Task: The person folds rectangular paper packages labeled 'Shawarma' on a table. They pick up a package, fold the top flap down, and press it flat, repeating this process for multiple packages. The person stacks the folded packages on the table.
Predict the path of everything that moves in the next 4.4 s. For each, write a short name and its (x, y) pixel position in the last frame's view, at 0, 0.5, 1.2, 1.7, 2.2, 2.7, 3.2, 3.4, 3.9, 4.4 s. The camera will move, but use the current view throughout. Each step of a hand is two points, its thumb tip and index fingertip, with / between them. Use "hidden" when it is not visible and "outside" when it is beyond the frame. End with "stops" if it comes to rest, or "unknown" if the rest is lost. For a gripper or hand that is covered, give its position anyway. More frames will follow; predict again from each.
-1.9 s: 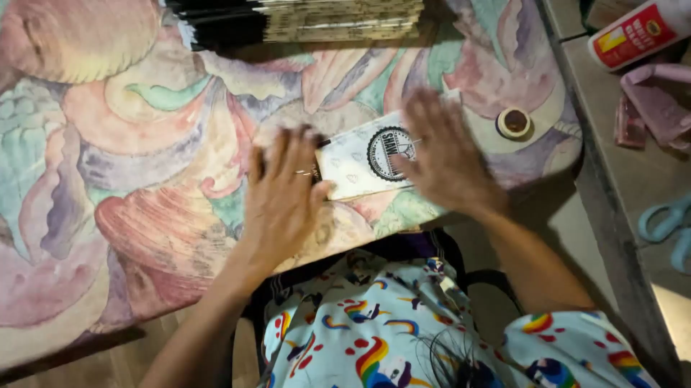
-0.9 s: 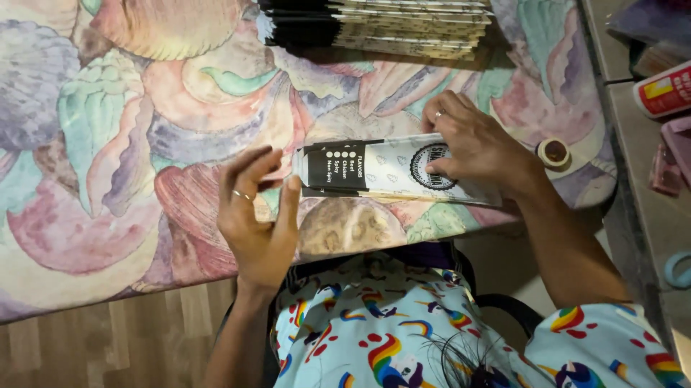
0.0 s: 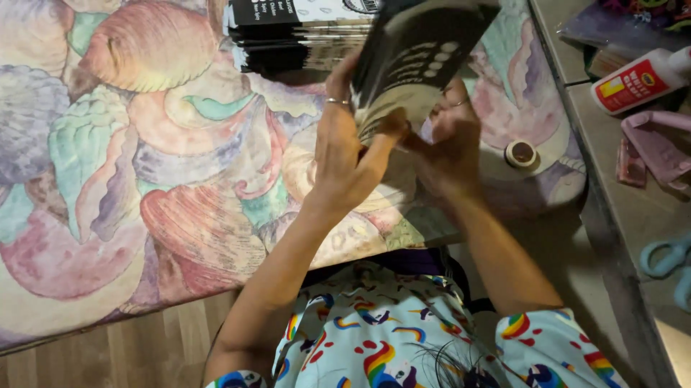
stack of flat Shawarma paper wrappers: (408, 81) (390, 74) (357, 177) (382, 168) stops
left hand: (399, 118)/(363, 56) (360, 116)/(353, 91) (362, 176)/(380, 177) (369, 177)/(366, 160) (378, 182)/(377, 157) stops
right hand: (383, 125)/(419, 70) (376, 117)/(402, 89) (399, 175)/(408, 123) (397, 178)/(403, 133) (402, 184)/(408, 139) (412, 168)/(418, 134) (409, 160)/(407, 147) (409, 169)/(410, 143) (411, 165)/(409, 147) (404, 176)/(405, 154)

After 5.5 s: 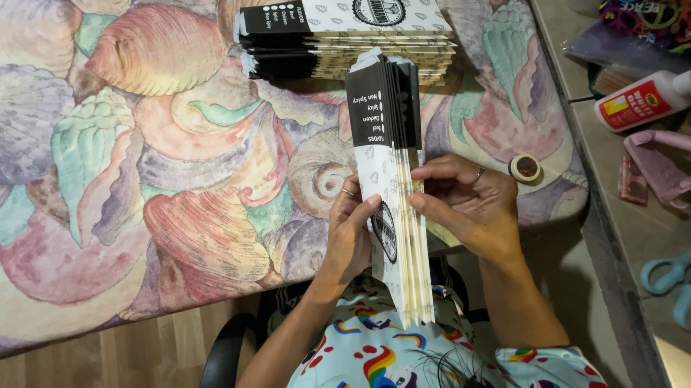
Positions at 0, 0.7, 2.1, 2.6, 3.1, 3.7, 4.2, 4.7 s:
stack of flat Shawarma paper wrappers: (392, 189) (393, 190) (398, 192) (373, 181) (379, 174) (386, 171) stops
left hand: (384, 198)/(383, 170) (387, 199)/(384, 173) (375, 194)/(383, 175) (378, 222)/(375, 194) (337, 214)/(343, 127) (365, 201)/(354, 137) (340, 193)/(337, 146) (320, 204)/(316, 156)
right hand: (411, 198)/(415, 173) (409, 205)/(416, 176) (415, 196)/(420, 191) (418, 182)/(394, 136) (418, 215)/(382, 133) (400, 190)/(393, 130) (403, 180)/(418, 133) (426, 183)/(449, 131)

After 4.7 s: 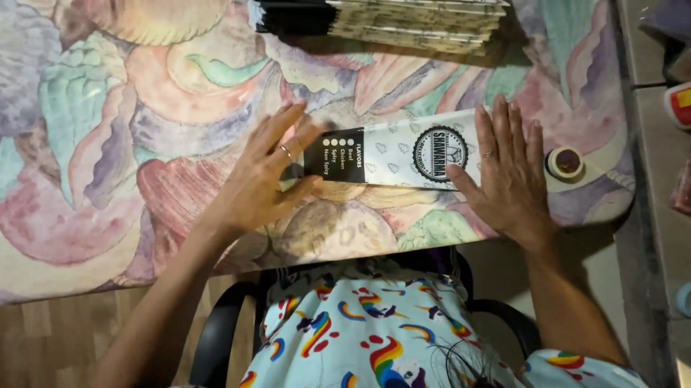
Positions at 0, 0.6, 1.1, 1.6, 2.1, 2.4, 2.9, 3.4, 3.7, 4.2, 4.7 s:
nested bunch of Shawarma paper cones: outside outside outside (423, 148) (417, 159) (408, 168) (386, 177) (194, 166) (71, 152) (357, 197) (361, 206)
single Shawarma paper wrapper: hidden hidden hidden hidden hidden hidden hidden (406, 127) (407, 145) (384, 131) (384, 131)
left hand: (325, 183)/(324, 128) (354, 54)/(359, 44) (341, 7)/outside (344, 160)/(356, 123) (349, 211)/(344, 147) (342, 219)/(340, 153) (321, 234)/(315, 157) (149, 240)/(120, 190) (72, 257)/(49, 214) (289, 250)/(294, 191) (294, 261)/(296, 204)
right hand: (446, 168)/(481, 111) (474, 172)/(503, 105) (486, 171)/(489, 113) (500, 137)/(506, 83) (539, 110)/(505, 107) (491, 141)/(503, 113) (469, 138)/(481, 118) (509, 134)/(517, 122) (501, 138)/(502, 136) (456, 166)/(459, 142) (494, 152)/(482, 136)

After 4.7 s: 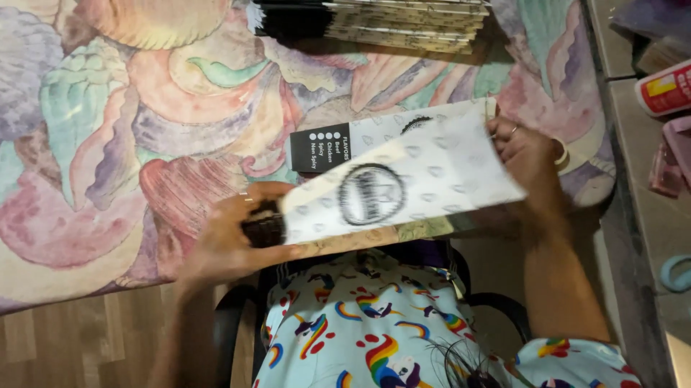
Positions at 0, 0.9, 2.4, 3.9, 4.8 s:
nested bunch of Shawarma paper cones: (362, 199) (350, 190) (352, 206) (356, 208) (354, 214)
single Shawarma paper wrapper: hidden hidden hidden (442, 179) (393, 146)
left hand: (298, 256)/(298, 202) (286, 250)/(283, 193) (291, 260)/(285, 202) (294, 261)/(286, 204) (290, 269)/(283, 206)
right hand: (483, 147)/(471, 132) (442, 156)/(449, 138) (434, 167)/(436, 151) (472, 155)/(460, 139) (436, 175)/(444, 165)

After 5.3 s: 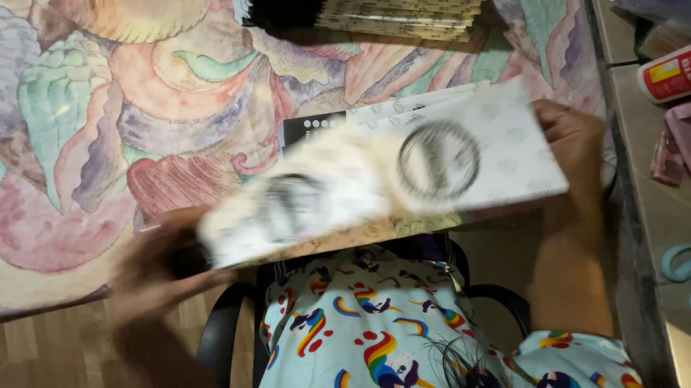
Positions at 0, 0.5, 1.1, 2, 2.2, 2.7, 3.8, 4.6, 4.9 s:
nested bunch of Shawarma paper cones: (286, 210) (167, 196) (278, 197) (304, 204) (156, 201) (319, 210) (225, 225) (333, 210) (290, 225)
single Shawarma paper wrapper: (448, 162) (390, 131) (390, 131) hidden hidden hidden hidden hidden hidden
single Shawarma paper wrapper: hidden hidden hidden (424, 145) (411, 118) (395, 113) hidden hidden hidden
single Shawarma paper wrapper: hidden hidden hidden hidden hidden hidden (410, 130) (391, 117) (391, 117)
single Shawarma paper wrapper: hidden hidden hidden hidden hidden hidden hidden (445, 177) (486, 136)
left hand: (230, 280)/(211, 218) (136, 289)/(92, 237) (216, 274)/(195, 212) (245, 269)/(221, 208) (129, 293)/(95, 240) (249, 272)/(227, 217) (177, 305)/(154, 240) (271, 267)/(260, 203) (231, 284)/(228, 223)
right hand: (507, 127)/(504, 114) (450, 151)/(465, 105) (388, 177)/(381, 87) (486, 112)/(486, 104) (516, 106)/(520, 92) (426, 161)/(428, 137) (523, 102)/(528, 85) (428, 164)/(440, 130) (605, 70)/(595, 73)

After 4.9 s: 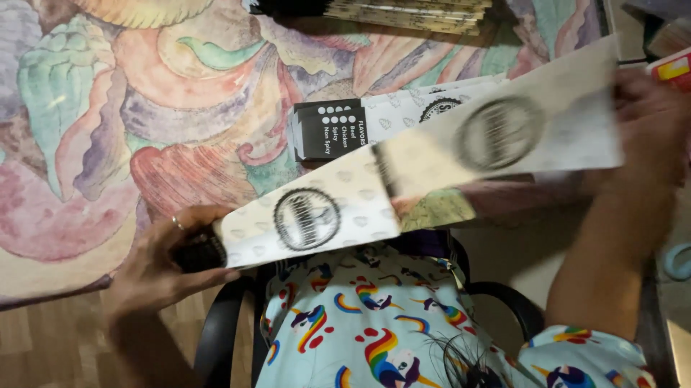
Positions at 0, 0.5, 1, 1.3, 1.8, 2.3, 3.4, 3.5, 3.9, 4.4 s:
stack of flat Shawarma paper wrappers: (391, 116) (391, 116) (421, 130) (414, 128) (413, 130) (413, 118) (406, 104) stops
nested bunch of Shawarma paper cones: (294, 221) (253, 218) stops
single Shawarma paper wrapper: (491, 135) (468, 97) (419, 118) (411, 118) (411, 124) (413, 114) (409, 98) stops
left hand: (233, 279)/(231, 217) (213, 282)/(194, 183) (368, 180)/(381, 78) (350, 159)/(383, 71) (355, 156)/(380, 76) (352, 146)/(382, 69) (385, 123)/(387, 71) (386, 124)/(388, 70) (363, 127)/(375, 123) (366, 126)/(372, 129)
right hand: (613, 71)/(603, 73) (570, 87)/(573, 88) (469, 151)/(488, 70) (453, 169)/(419, 78) (451, 175)/(423, 83) (454, 166)/(436, 81) (413, 113)/(416, 62) (419, 107)/(418, 62) (439, 136)/(440, 123) (436, 128)/(433, 127)

